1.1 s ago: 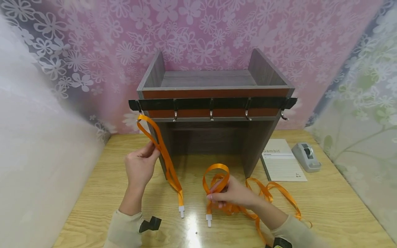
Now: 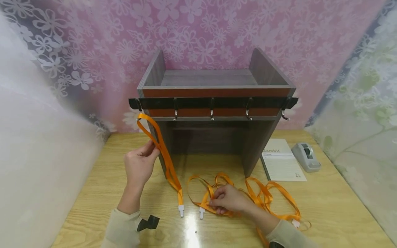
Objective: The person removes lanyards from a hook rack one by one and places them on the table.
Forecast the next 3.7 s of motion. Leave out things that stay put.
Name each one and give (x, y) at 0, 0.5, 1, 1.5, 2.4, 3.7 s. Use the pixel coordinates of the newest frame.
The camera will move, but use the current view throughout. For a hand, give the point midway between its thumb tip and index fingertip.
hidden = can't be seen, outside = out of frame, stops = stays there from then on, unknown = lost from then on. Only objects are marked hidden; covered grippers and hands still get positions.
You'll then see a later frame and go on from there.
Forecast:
orange lanyard with white clip: (165, 155) (165, 155) (166, 155) (166, 155) (163, 158) (171, 194)
right hand: (214, 202) (217, 195) (216, 173) (196, 162) (167, 156) (173, 175)

